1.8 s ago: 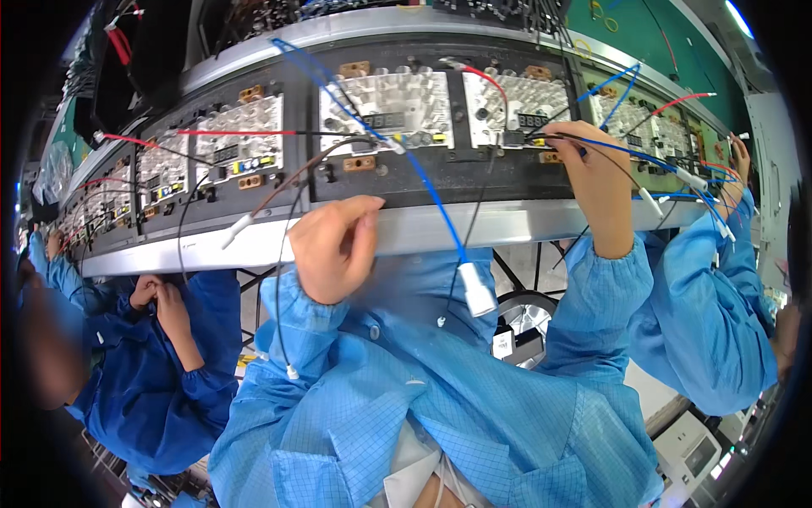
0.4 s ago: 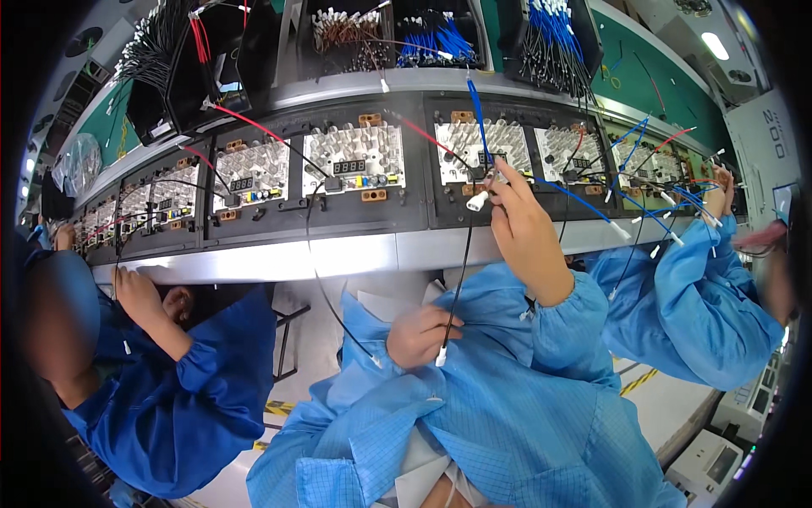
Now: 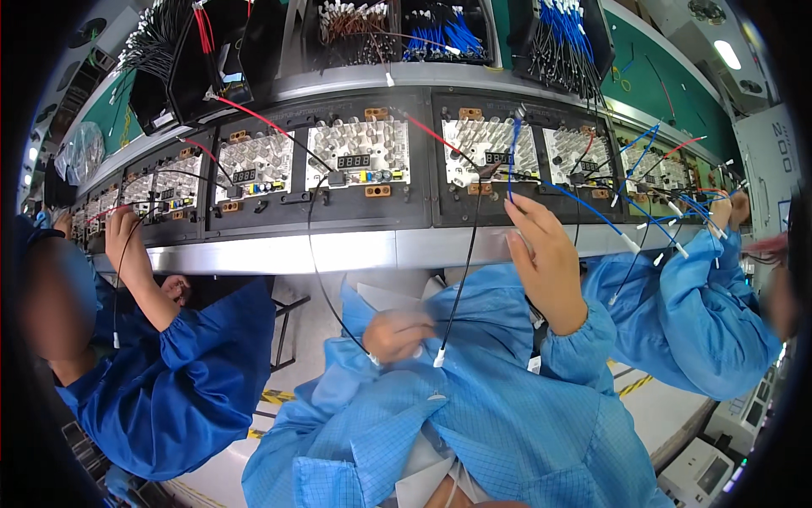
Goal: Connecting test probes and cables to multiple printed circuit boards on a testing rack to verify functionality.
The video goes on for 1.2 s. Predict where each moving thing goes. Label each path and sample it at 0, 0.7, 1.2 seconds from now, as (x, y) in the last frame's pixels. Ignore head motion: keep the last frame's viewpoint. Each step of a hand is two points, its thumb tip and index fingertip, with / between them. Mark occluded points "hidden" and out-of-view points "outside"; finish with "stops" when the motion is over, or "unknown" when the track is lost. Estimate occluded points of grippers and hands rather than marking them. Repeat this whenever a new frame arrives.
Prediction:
left hand: (418, 335)/(428, 331) (343, 328)/(350, 321) (312, 302)/(312, 294)
right hand: (515, 237)/(511, 199) (541, 231)/(537, 197) (542, 252)/(541, 216)

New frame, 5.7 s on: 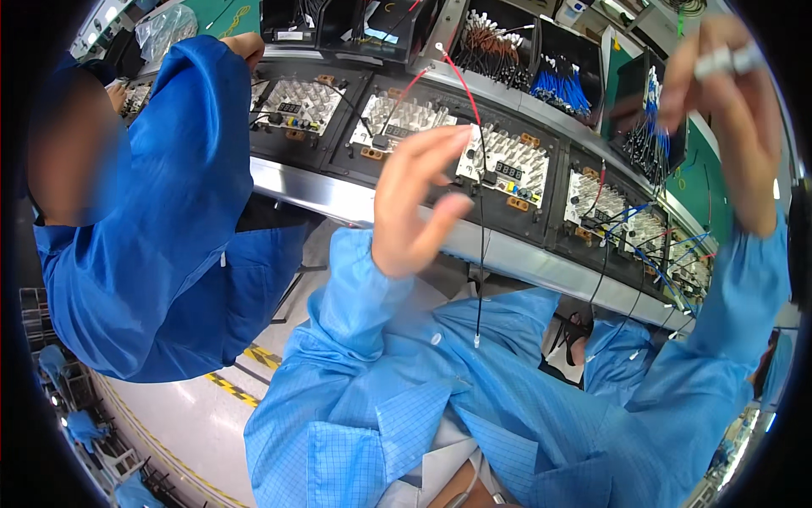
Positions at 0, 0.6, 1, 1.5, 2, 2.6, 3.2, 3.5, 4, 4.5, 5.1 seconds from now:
brown wire with white connector: (672, 91) (338, 170) (418, 203) (378, 262) (370, 157) (355, 126) (364, 129) (386, 150) (358, 118) (353, 120) (360, 118)
brown wire with white connector: (679, 86) (692, 293) (622, 376) (660, 349) (653, 339) (651, 333) (647, 323) (643, 278) (551, 181) (554, 171) (513, 197)
left hand: (460, 193)/(464, 133) (368, 189)/(376, 192) (408, 202)/(407, 197) (384, 259)/(378, 257) (387, 167)/(391, 163) (368, 131)/(377, 129) (371, 138)/(387, 128) (385, 138)/(398, 131) (384, 128)/(386, 124) (384, 131)/(387, 123) (376, 130)/(381, 113)
right hand: (719, 87)/(698, 48) (689, 303)/(683, 280) (593, 419)/(583, 415) (642, 380)/(639, 358) (632, 346)/(631, 322) (639, 338)/(637, 319) (627, 326)/(629, 306) (577, 243)/(582, 227) (513, 176)/(516, 173) (513, 171)/(517, 170) (497, 181)/(502, 176)

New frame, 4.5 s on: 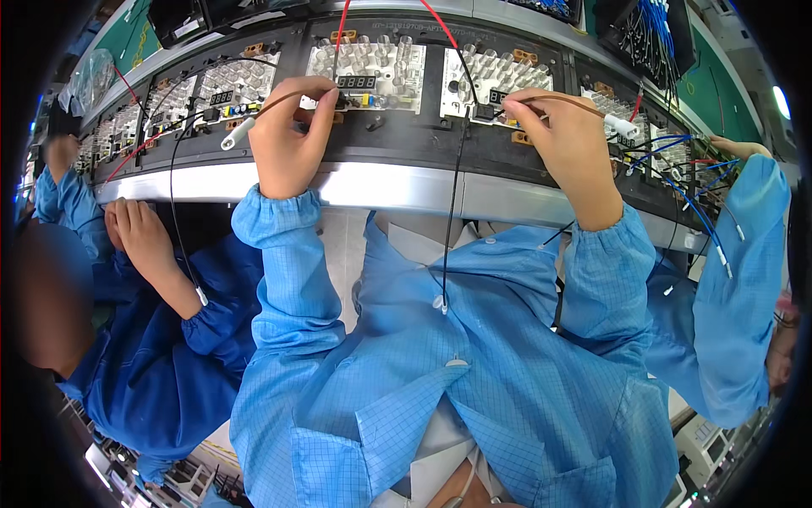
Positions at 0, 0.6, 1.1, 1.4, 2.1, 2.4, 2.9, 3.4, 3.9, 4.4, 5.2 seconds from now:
brown wire with white connector: (282, 99) (286, 95) (279, 110) (278, 112) (297, 105) stops
brown wire with white connector: (563, 99) (518, 137) (517, 145) stops
V-shaped blue double wire: hidden hidden hidden hidden hidden outside outside (547, 41) (461, 449) (496, 390) (462, 314)
V-shaped blue double wire: hidden hidden hidden hidden hidden outside outside (567, 47) (485, 467) (522, 399) (428, 306)
left hand: (329, 94)/(330, 84) (317, 99)/(316, 76) (299, 116)/(291, 87) (275, 121)/(273, 92) (269, 106)/(274, 90) (266, 98)/(275, 88) (261, 102)/(274, 91) (244, 151)/(252, 142) (445, 362)/(483, 353) (445, 305)/(473, 298) (390, 300)/(404, 277)
right hand: (511, 105)/(514, 102) (492, 120)/(496, 112) (779, 285)/(778, 237) (700, 42)/(690, 26) outside outside outside unknown

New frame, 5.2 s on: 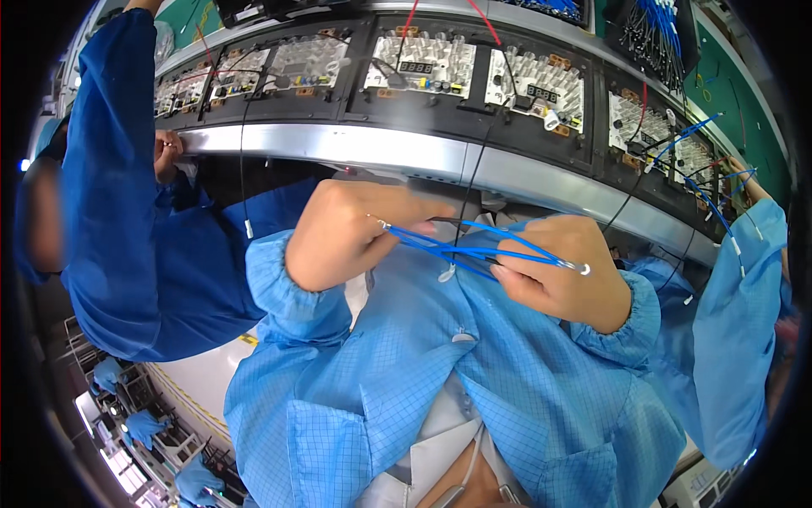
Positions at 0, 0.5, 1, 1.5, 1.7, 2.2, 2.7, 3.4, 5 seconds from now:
V-shaped blue double wire: (488, 251) (348, 34) (322, 261) (199, 122) (216, 52) (302, 0) (346, 28) (150, 170) (398, 74)
V-shaped blue double wire: (457, 244) (570, 281) (688, 323) (682, 322) (674, 320) (661, 295) (652, 289) (636, 285) (608, 291)
left hand: (423, 228)/(438, 209) (357, 155)/(386, 155) (256, 161)/(264, 145) (249, 59)/(248, 46) (264, 30)/(277, 24) (350, 9)/(362, 15) (389, 52)/(393, 49) (169, 147)/(202, 109) (395, 82)/(404, 74)
right hand: (502, 274)/(519, 270) (456, 313)/(465, 300) (651, 259)/(656, 236) (649, 263)/(656, 242) (637, 269)/(644, 242) (618, 241)/(625, 224) (617, 238)/(615, 216) (584, 232)/(593, 212) (564, 244)/(574, 221)

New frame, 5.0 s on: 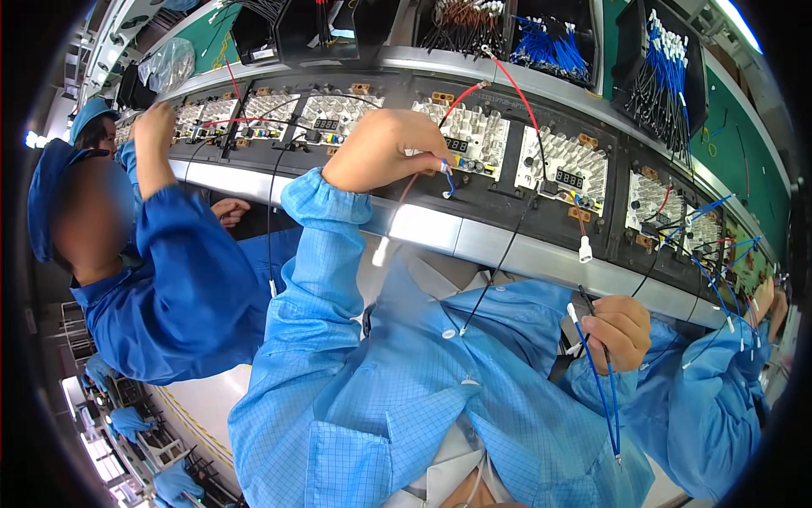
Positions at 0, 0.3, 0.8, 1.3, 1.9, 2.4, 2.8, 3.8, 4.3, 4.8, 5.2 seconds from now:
V-shaped blue double wire: (441, 163) (434, 145) (433, 145) (430, 144) (426, 141) (430, 136) (418, 131) (431, 129) stops
V-shaped blue double wire: (604, 384) (601, 388) (612, 396) (686, 356) (681, 323) (647, 242) (623, 208) (613, 176) (596, 161) (561, 157) (561, 157)
left hand: (437, 167)/(447, 162) (428, 148)/(434, 141) (435, 152)/(439, 142) (423, 145)/(431, 139) (428, 147)/(432, 141) (437, 153)/(437, 148) (434, 149)/(437, 141) (415, 158)/(416, 150) (409, 167)/(412, 160) (396, 174)/(387, 182) (392, 171)/(371, 190)
right hand: (574, 344)/(585, 322) (576, 342)/(586, 324) (583, 356)/(595, 332) (663, 316)/(643, 285) (665, 284)/(642, 264) (615, 219)/(608, 213) (597, 199)/(588, 195) (593, 180)/(586, 181) (580, 177)/(576, 181) (686, 161)/(674, 132) (644, 83)/(659, 98)

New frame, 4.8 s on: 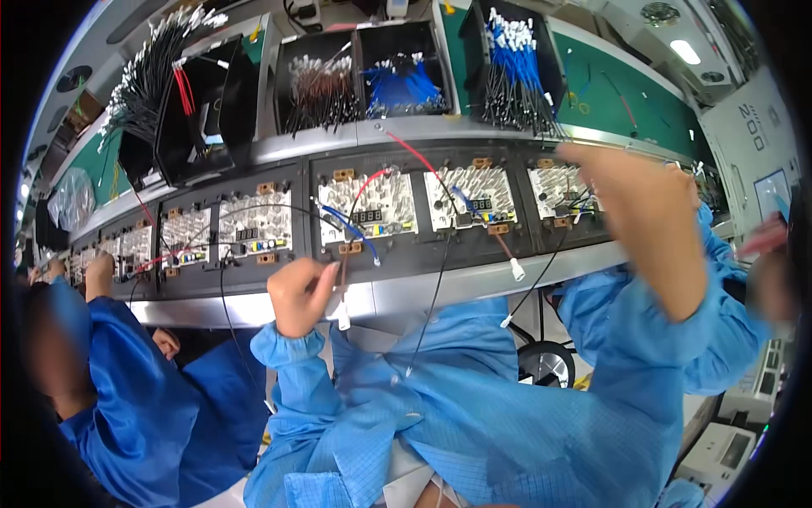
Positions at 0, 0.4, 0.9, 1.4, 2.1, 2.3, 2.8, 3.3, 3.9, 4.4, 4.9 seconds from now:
blue wire with white connector: hidden hidden (531, 69) (582, 360) (481, 312) (418, 322) (398, 324) (418, 306) (222, 414) (274, 281) (299, 254)
blue wire with white connector: hidden hidden (535, 69) (590, 365) (498, 313) (438, 327) (424, 325) (490, 323) (593, 355) (572, 359) (567, 351)
left hand: (325, 263)/(320, 274) (321, 264)/(310, 287) (311, 262)/(309, 283) (453, 414)/(448, 387) (459, 370)/(456, 365) (453, 370)/(453, 354) (446, 365)/(449, 351) (442, 349)/(440, 334) (250, 369)/(248, 364) (320, 238)/(322, 230) (343, 232)/(344, 221)
right hand: (584, 163)/(567, 141) (518, 79)/(536, 86) (529, 44)/(542, 58) (518, 395)/(510, 366) (465, 345)/(477, 345) (455, 349)/(469, 346) (447, 349)/(455, 335) (440, 340)/(442, 335) (554, 379)/(538, 354) (524, 378)/(512, 353) (511, 369)/(505, 347)

